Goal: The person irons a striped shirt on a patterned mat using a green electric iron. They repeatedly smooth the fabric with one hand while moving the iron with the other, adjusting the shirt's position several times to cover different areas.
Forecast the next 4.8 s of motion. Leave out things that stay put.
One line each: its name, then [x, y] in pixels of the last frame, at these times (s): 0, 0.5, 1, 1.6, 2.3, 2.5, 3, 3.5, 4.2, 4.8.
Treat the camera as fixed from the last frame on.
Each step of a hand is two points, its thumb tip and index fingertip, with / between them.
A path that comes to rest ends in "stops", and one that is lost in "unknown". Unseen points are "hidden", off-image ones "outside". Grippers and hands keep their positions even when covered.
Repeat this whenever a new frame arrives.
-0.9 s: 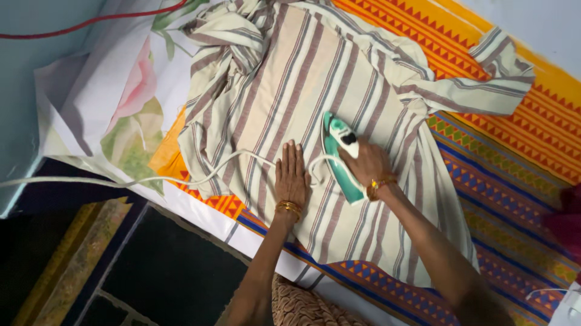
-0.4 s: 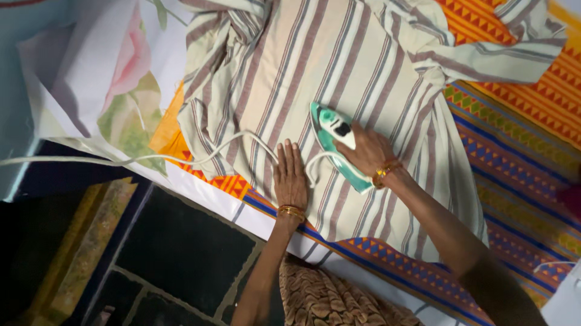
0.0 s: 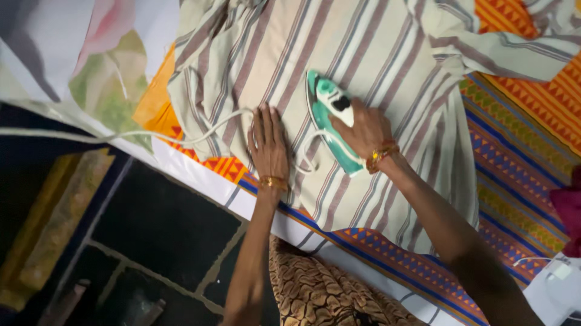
green and white electric iron: [333, 118] [304, 55] [305, 82] [349, 10] [427, 90] [427, 133] [430, 246] [503, 310] [553, 246] [563, 242]
cream striped shirt: [327, 68] [327, 68] [327, 68] [327, 68] [327, 68] [327, 68] [327, 68] [311, 96] [323, 105] [257, 108]
left hand: [280, 133]/[270, 108] [280, 132]/[265, 106] [276, 133]/[257, 106] [301, 91]/[282, 62] [298, 94]/[281, 66] [298, 102]/[280, 75] [330, 138]/[321, 112] [335, 139]/[331, 136] [312, 160]/[312, 148] [139, 168]/[137, 149]
right hand: [331, 119]/[350, 113] [306, 51]/[326, 48] [323, 95]/[339, 82] outside/[370, 3] [414, 71]/[437, 76] [404, 112]/[416, 120] [395, 210]/[400, 192] [442, 239]/[445, 219] [524, 219]/[520, 205] [529, 226]/[526, 206]

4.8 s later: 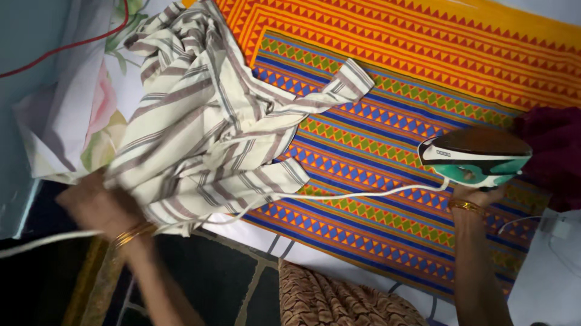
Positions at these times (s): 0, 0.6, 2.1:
cream striped shirt: [207, 131] [207, 125] [233, 158]
left hand: [117, 190]/[113, 176] [288, 148]/[288, 129] [286, 118]/[299, 106]
right hand: [505, 172]/[496, 153] [484, 193]/[475, 201] [361, 178]/[365, 179]

